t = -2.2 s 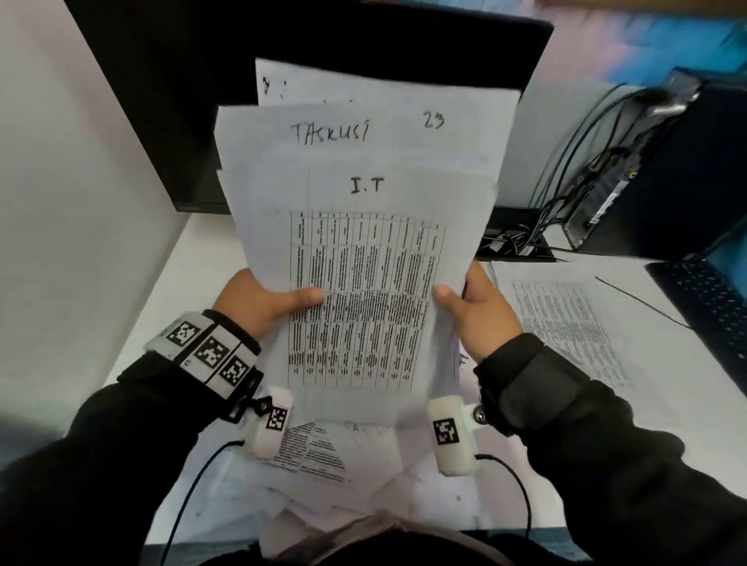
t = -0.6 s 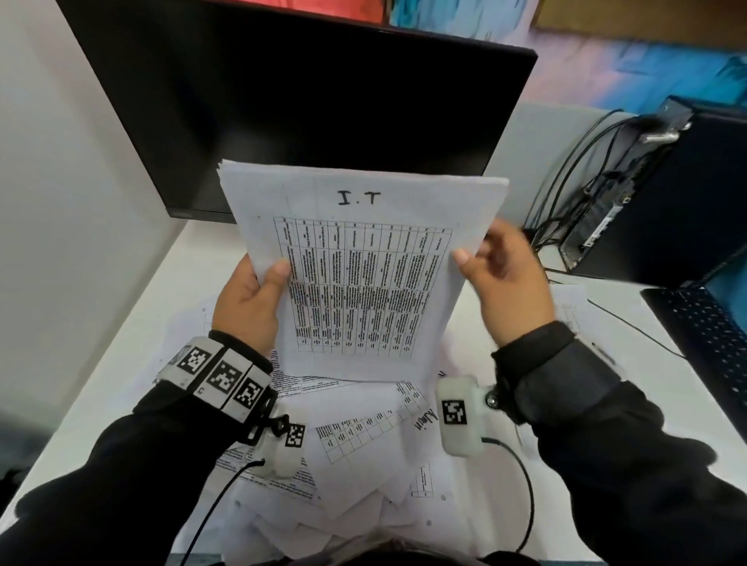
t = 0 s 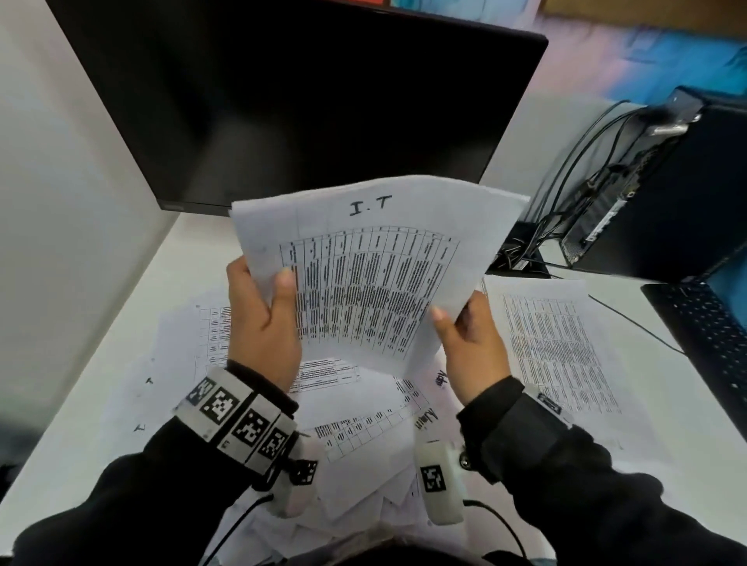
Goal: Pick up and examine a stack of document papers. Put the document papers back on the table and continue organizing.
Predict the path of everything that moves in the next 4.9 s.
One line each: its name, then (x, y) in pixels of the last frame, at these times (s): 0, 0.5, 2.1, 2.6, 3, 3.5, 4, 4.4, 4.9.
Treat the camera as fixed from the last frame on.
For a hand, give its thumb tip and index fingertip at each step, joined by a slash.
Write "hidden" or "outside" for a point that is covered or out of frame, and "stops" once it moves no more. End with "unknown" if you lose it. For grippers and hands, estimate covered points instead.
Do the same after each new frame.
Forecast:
paper stack headed I.T: (368, 280) (369, 267) hidden hidden hidden hidden (553, 352) stops
paper stack with Task list sheet: (222, 336) (222, 336) (222, 336) (222, 336) (222, 336) (222, 336) (310, 353) (322, 366) (328, 374)
left hand: (286, 268)/(275, 248) (296, 291)/(293, 270) unknown

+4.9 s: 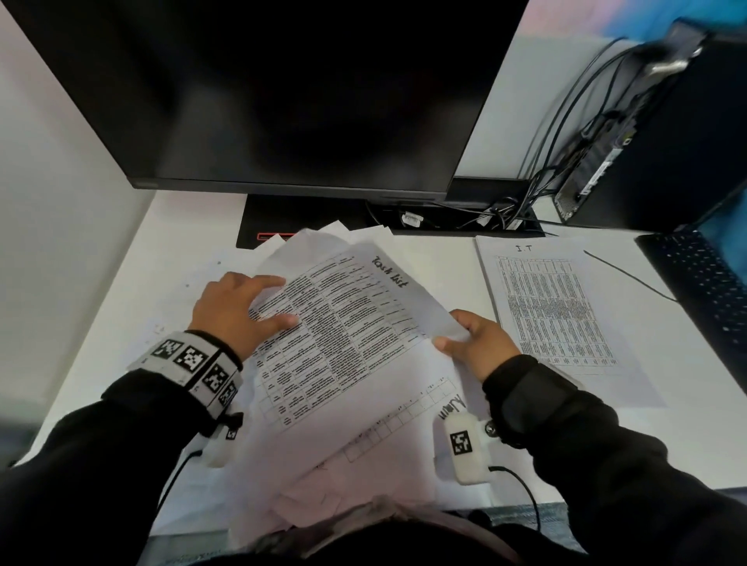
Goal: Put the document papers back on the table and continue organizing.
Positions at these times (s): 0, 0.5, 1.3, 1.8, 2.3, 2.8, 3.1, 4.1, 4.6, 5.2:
paper stack with Task list sheet: (327, 344) (307, 351) (305, 369) (313, 379) (267, 359) (274, 366) (275, 371) (307, 356) (311, 370) (315, 374)
left hand: (299, 316)/(282, 281) (269, 308)/(257, 303) (249, 364)/(232, 352) (261, 366)/(237, 350) (208, 348)/(173, 346) (212, 356)/(183, 354) (212, 360)/(184, 356) (245, 334)/(233, 332) (246, 349)/(232, 339) (257, 351)/(230, 348)
right hand: (437, 342)/(431, 332) (440, 372)/(440, 360) (417, 322)/(413, 306) (406, 316)/(408, 280) (428, 316)/(437, 286) (414, 311)/(418, 276) (392, 321)/(409, 310) (441, 301)/(446, 296) (425, 322)/(427, 328) (401, 358)/(405, 351)

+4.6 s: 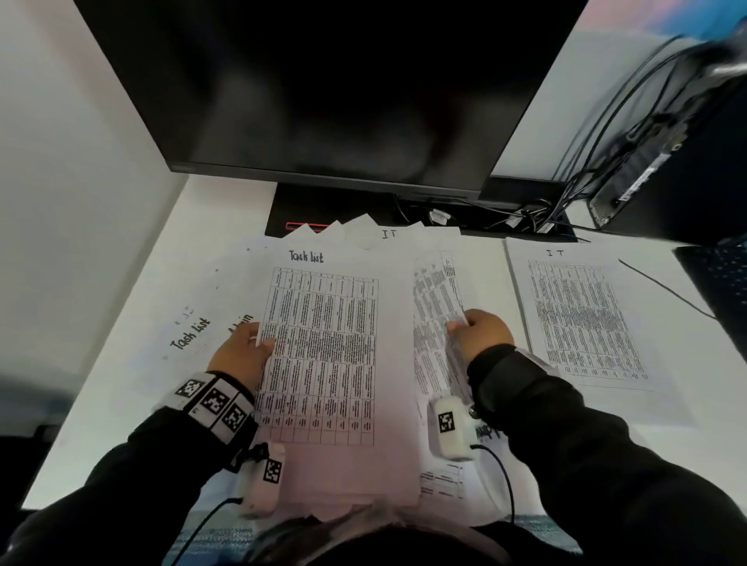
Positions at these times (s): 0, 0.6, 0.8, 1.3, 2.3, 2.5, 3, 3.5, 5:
paper stack with Task list sheet: (333, 362) (336, 366) (332, 369) (326, 354) (333, 357) (337, 359) (333, 363) (325, 366) (281, 364)
printed sheet headed IT: hidden hidden hidden hidden hidden hidden (466, 305) (441, 328) (483, 252)
left hand: (272, 337)/(258, 326) (283, 339)/(255, 335) (288, 348)/(251, 329) (280, 338)/(270, 326) (297, 309)/(283, 291) (294, 294)/(268, 292) (299, 316)/(287, 315) (284, 339)/(244, 325) (232, 357)/(220, 339)
right hand: (451, 322)/(453, 328) (424, 356)/(429, 350) (416, 357)/(410, 349) (436, 333)/(434, 329) (444, 306)/(436, 307) (438, 307)/(429, 301) (500, 251)/(485, 251) (490, 330)/(504, 330) (585, 251)/(576, 252)

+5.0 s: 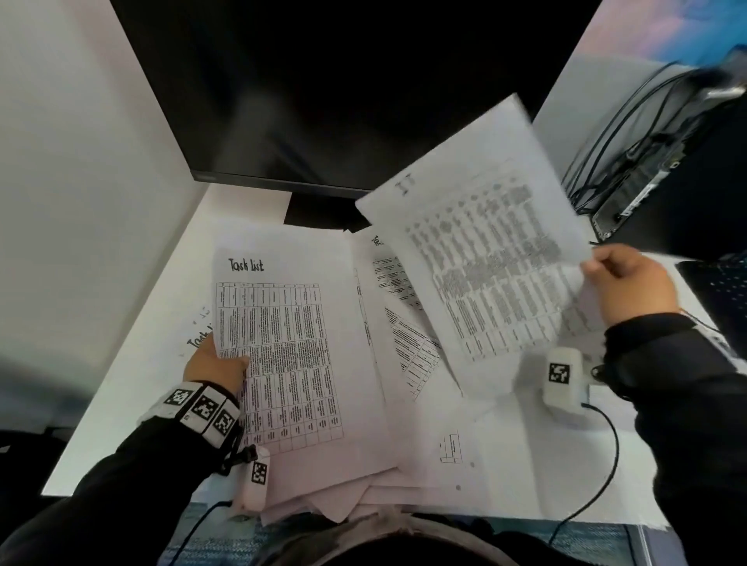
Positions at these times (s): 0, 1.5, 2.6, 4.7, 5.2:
paper stack with Task list sheet: (292, 364) (400, 258) (407, 276) hidden hidden
printed sheet headed IT: (488, 259) (399, 281) (407, 281) hidden hidden
left hand: (245, 356)/(234, 338) (354, 268)/(332, 243) (377, 302)/(360, 260) unknown
right hand: (585, 258)/(577, 260) (467, 248)/(470, 221) (521, 201)/(566, 117) unknown

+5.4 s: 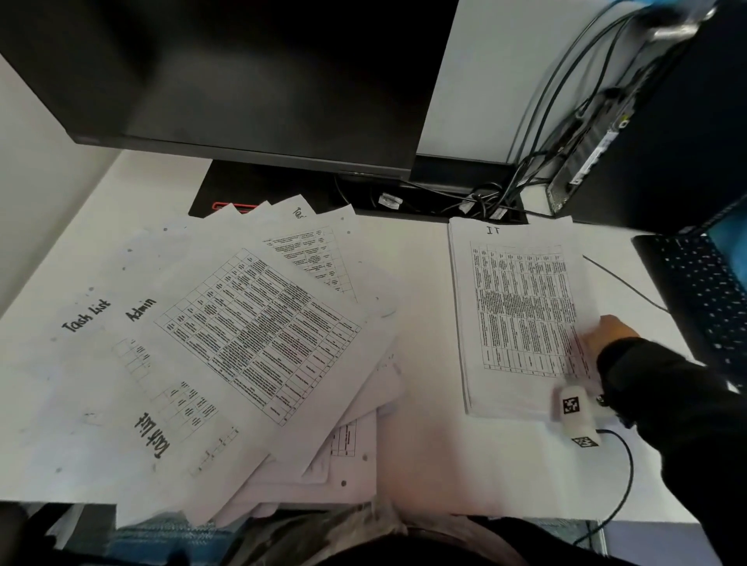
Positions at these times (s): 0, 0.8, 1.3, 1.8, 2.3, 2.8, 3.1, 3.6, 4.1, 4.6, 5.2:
paper stack headed Admin: (257, 335) (257, 335) (244, 347) (243, 355) (198, 348) (207, 345) (210, 352) (223, 337) (236, 375) (248, 388) (206, 323)

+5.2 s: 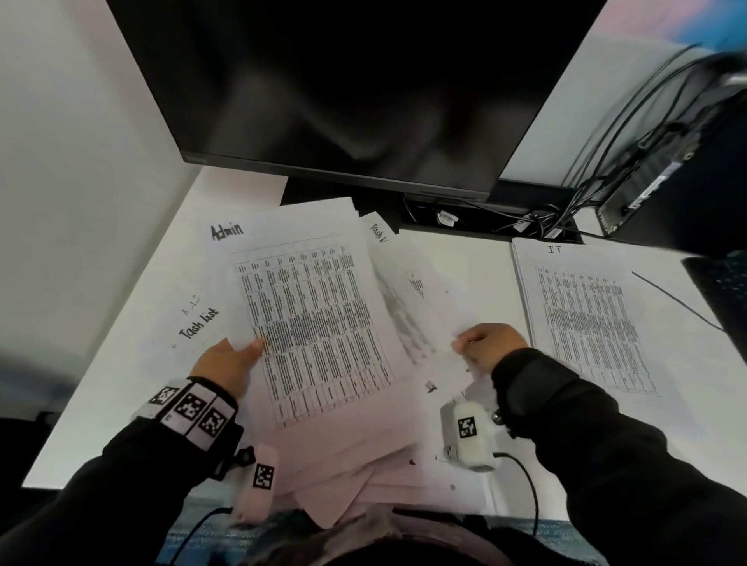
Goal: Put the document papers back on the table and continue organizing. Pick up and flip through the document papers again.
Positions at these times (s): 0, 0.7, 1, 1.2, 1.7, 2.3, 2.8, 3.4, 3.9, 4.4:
paper stack headed Admin: (313, 333) (306, 342) (292, 351) (289, 342) (337, 351) (389, 360) (388, 345) (407, 206) (413, 212) (396, 239)
left hand: (261, 336)/(238, 359) (253, 332)/(239, 321) (231, 341)/(206, 307) (224, 327)/(210, 329) (269, 336)/(240, 334) (330, 332)/(308, 312) (338, 316)/(321, 304) (316, 224)/(311, 183) (328, 173)/(300, 143) (324, 211)/(320, 185)
right hand: (459, 346)/(455, 350) (427, 345)/(436, 343) (395, 382)/(411, 374) (416, 357)/(429, 354) (457, 337)/(462, 327) (468, 341)/(467, 334) (471, 318)/(462, 321) (518, 198)/(499, 181) (528, 151)/(503, 143) (496, 168)/(491, 112)

